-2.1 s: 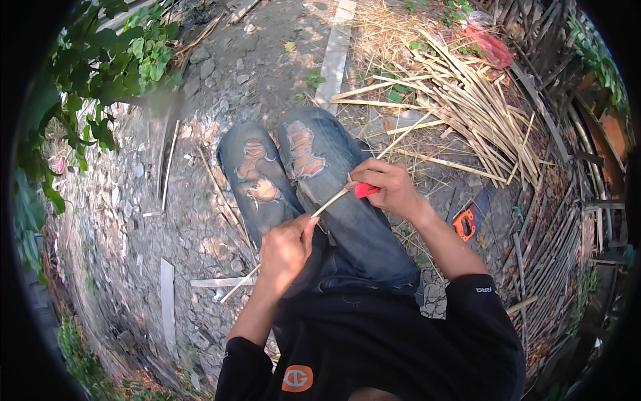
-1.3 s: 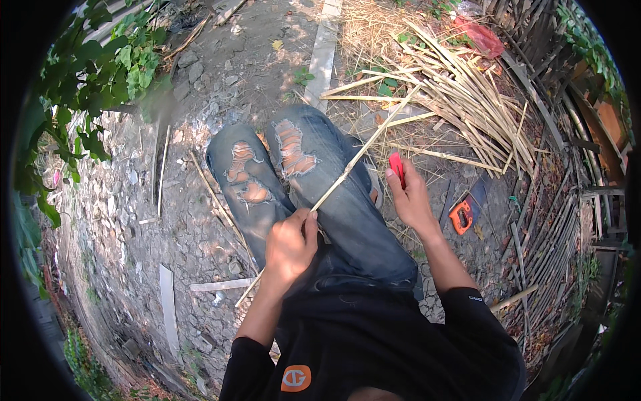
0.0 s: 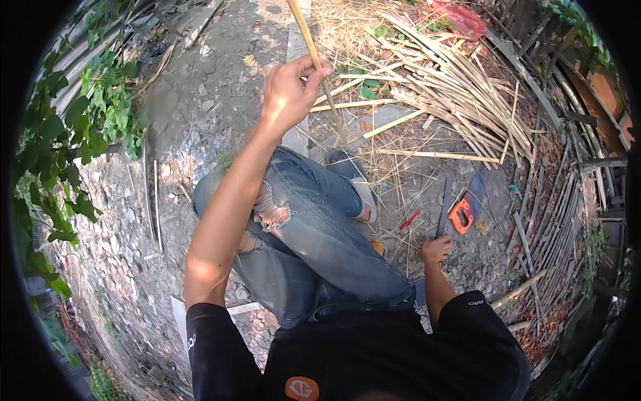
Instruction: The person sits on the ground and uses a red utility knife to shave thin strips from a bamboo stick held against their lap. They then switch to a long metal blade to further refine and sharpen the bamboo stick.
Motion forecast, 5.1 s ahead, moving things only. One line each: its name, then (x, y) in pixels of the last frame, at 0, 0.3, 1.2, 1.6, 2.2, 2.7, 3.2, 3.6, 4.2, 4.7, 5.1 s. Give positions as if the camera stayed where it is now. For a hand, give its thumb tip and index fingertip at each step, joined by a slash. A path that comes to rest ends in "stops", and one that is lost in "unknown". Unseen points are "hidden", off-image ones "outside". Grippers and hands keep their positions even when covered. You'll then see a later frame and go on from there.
long bamboo stick: (319, 70) (338, 84) (327, 79) (336, 81) (350, 71) (343, 72) (347, 79) (341, 74) (337, 73) (333, 70) (341, 70)
long metal machete: (443, 213) (443, 213) (358, 132) (360, 136) (446, 105) (365, 130) (381, 116) (361, 132) (383, 106) (388, 92) (370, 154)
left hand: (327, 73)/(324, 70) (341, 85)/(340, 82) (332, 77)/(330, 75) (339, 80)/(338, 77) (354, 71)/(351, 71) (346, 69)/(340, 73) (348, 82)/(351, 81) (344, 74)/(344, 72) (339, 75)/(338, 73) stops
right hand: (426, 238)/(445, 236) (433, 253)/(446, 247) (378, 151)/(371, 174) (387, 168)/(380, 185) (412, 161)/(395, 177) (382, 169)/(375, 187) (399, 159)/(387, 178) (392, 155)/(382, 176) (399, 140)/(388, 163) (398, 140)/(389, 162) (378, 172)/(381, 189)

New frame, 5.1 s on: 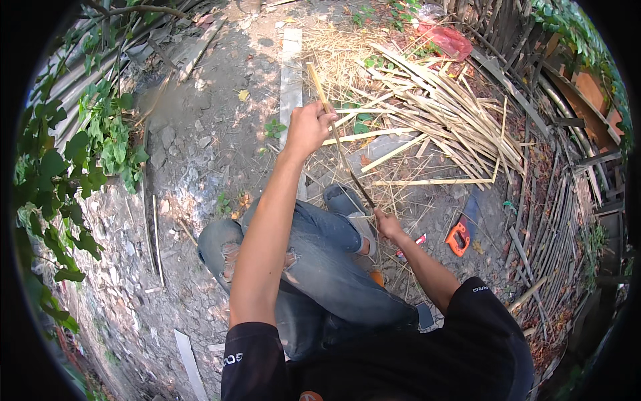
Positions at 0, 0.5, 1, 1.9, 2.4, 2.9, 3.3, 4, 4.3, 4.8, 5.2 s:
long bamboo stick: (330, 112) (319, 120) (327, 116) (322, 121) (318, 145) (332, 195) (332, 253) (331, 250) (317, 232) (279, 244) (310, 262)
red utility knife: (414, 244) (414, 244) (414, 244) (414, 244) (414, 244) (408, 247) (407, 253) (402, 203) (351, 176) (296, 282) (329, 326)
long metal machete: (362, 188) (373, 165) (359, 173) (378, 200) (447, 236) (429, 260) stops
left hand: (327, 114)/(328, 112) (322, 112)/(317, 110) (335, 115)/(326, 116) (330, 113)/(322, 114) (314, 138)/(322, 132) (337, 202)/(335, 181) (307, 301)/(305, 269) (302, 324)/(299, 307) (309, 322)/(307, 299) (280, 285)/(299, 273) (301, 283)/(319, 298)
right hand: (371, 205)/(375, 220) (383, 197)/(380, 214) (379, 196)/(375, 219) (381, 213)/(377, 230) (422, 255)/(433, 250) (403, 241)/(417, 240) (400, 240)/(416, 239) (381, 188)/(372, 181) (327, 187)/(322, 168) (317, 251)/(330, 251) (332, 280)/(352, 272)

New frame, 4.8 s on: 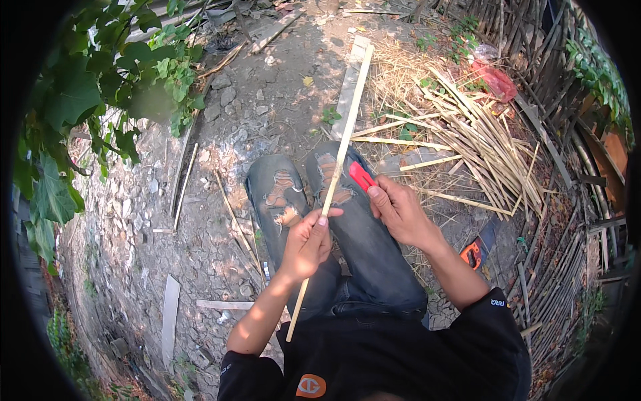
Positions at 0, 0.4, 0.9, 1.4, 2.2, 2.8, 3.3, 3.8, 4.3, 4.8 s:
long bamboo stick: (335, 180) (351, 212) (355, 211) (355, 226) (349, 237) (348, 233) (360, 224) (329, 265) (347, 235) (346, 242)
red utility knife: (364, 178) (379, 227) (381, 219) (452, 168) (376, 240) (437, 201) (394, 226) (485, 160) (434, 192) (422, 182)
left hand: (323, 216)/(341, 215) (336, 230)/(348, 249) (339, 233)/(337, 254) (340, 254)/(336, 274) (337, 261)/(335, 272) (335, 258)/(333, 280) (349, 246)/(344, 261) (312, 286)/(305, 299) (331, 261)/(326, 277) (328, 267)/(321, 281)
right hand: (370, 188)/(377, 199) (366, 234)/(383, 237) (366, 226)/(386, 228) (443, 173)/(440, 184) (358, 248)/(376, 249) (415, 205)/(418, 211) (374, 230)/(390, 236) (475, 154)/(470, 175) (417, 195)/(424, 206) (413, 183)/(419, 198)

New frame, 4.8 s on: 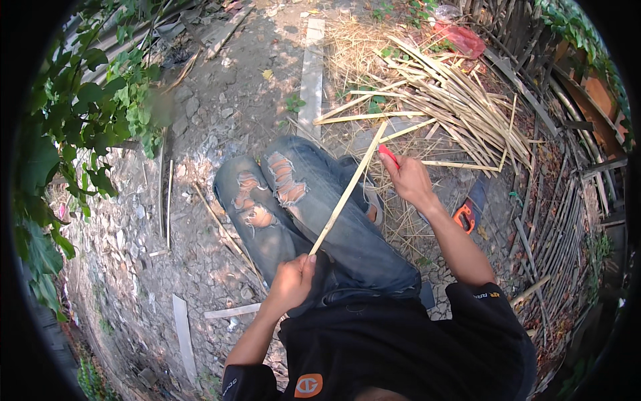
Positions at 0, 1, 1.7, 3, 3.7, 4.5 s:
long bamboo stick: (327, 230) (319, 237) (311, 237) (314, 234) (310, 238) (333, 209)
red utility knife: (389, 155) (399, 149) (435, 105) (371, 187) (367, 181) (355, 209)
left hand: (312, 258)/(308, 273) (300, 268)/(295, 279) (290, 275)/(285, 287) (288, 275)/(283, 286) (284, 279)/(278, 290) (313, 243)/(312, 242)
right hand: (387, 157)/(397, 171) (391, 147)/(406, 164) (437, 104)/(440, 131) (363, 191)/(385, 192) (361, 184)/(380, 192) (348, 215)/(368, 220)

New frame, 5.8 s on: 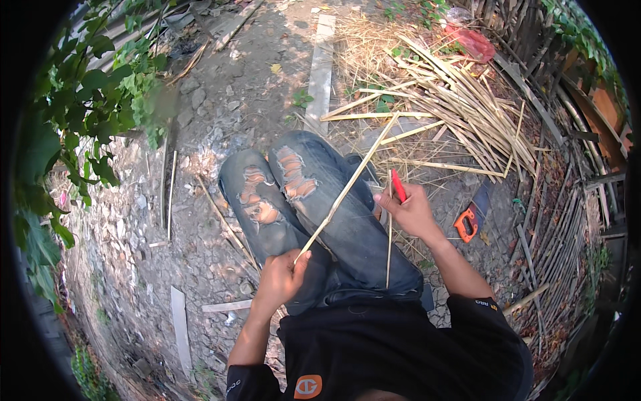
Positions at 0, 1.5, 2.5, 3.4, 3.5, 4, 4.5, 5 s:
long bamboo stick: (327, 220) (332, 214) (333, 206) (311, 236) (311, 233) (313, 229) (314, 235) (312, 235)
red utility knife: (399, 186) (353, 213) (353, 204) (456, 121) (438, 123) (403, 127) (361, 181) (390, 149)
left hand: (308, 253)/(301, 266) (308, 255)/(303, 263) (310, 248)/(306, 239) (291, 274)/(289, 271) (292, 266)/(291, 271) (292, 263)/(289, 269) (308, 252)/(306, 240) (305, 252)/(303, 244)
right hand: (376, 197)/(389, 203) (347, 219)/(368, 225) (348, 209)/(367, 213) (454, 118)/(454, 144) (435, 125)/(440, 149) (385, 125)/(383, 139) (351, 185)/(369, 190) (386, 148)/(397, 162)

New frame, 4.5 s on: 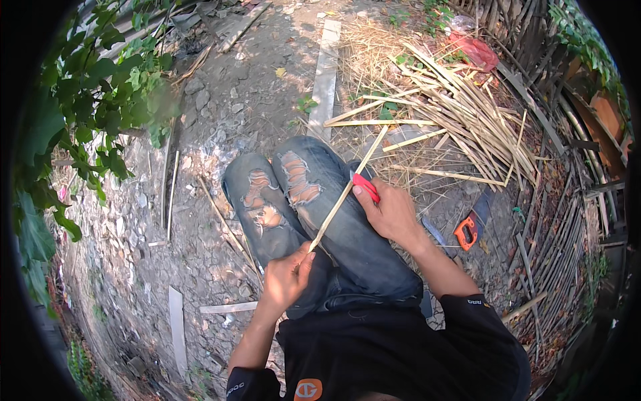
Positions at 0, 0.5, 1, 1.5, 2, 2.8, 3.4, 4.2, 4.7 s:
long bamboo stick: (317, 240) (315, 240) (306, 247) (307, 246) (319, 235) (311, 244) (313, 242) (320, 239) (315, 242)
red utility knife: (366, 187) (394, 157) (361, 211) (410, 158) (394, 168) (430, 146) (405, 237) (383, 177) (368, 198)
left hand: (311, 256)/(309, 244) (308, 256)/(306, 248) (299, 262)/(297, 253) (296, 263)/(296, 250) (307, 256)/(313, 236) (305, 260)/(302, 250) (307, 256)/(305, 248) stops
right hand: (356, 191)/(372, 197) (390, 155)/(400, 170) (358, 212)/(377, 218) (405, 156)/(410, 176) (383, 172)/(392, 191) (426, 142)/(431, 166) (397, 257)/(405, 254) (375, 182)/(385, 189) (370, 191)/(385, 196)

